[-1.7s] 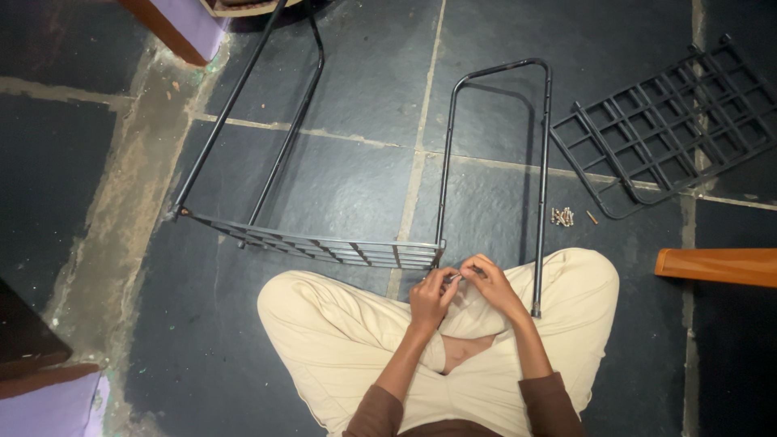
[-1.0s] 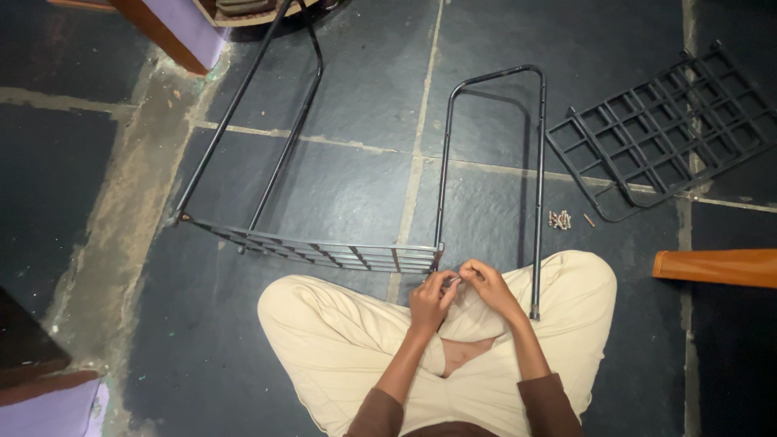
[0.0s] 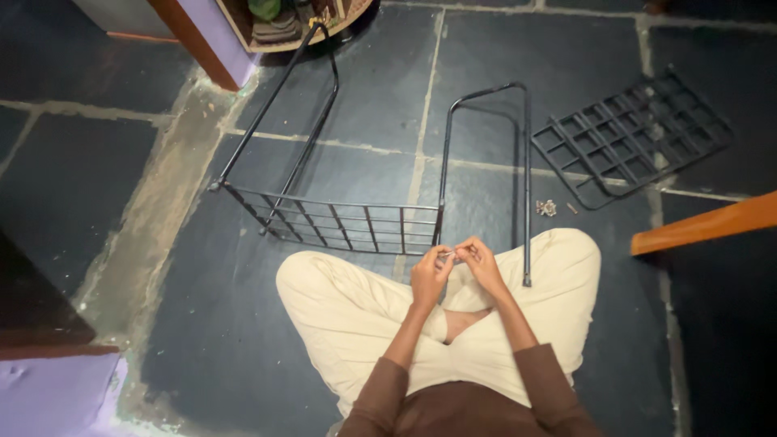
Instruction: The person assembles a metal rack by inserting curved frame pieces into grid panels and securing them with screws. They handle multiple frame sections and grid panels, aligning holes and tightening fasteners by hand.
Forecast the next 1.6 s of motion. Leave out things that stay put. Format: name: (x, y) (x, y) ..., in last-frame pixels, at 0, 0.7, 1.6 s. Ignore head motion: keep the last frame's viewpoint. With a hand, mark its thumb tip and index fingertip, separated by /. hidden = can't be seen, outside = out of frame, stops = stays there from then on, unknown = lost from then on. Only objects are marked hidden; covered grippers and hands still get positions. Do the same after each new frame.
small metal screw: (450, 252) (480, 196) (468, 221)
left hand: (454, 256)/(449, 249) (480, 203)/(478, 189) (465, 223)/(469, 219)
right hand: (458, 250)/(457, 249) (489, 198)/(485, 199) (477, 233)/(482, 221)

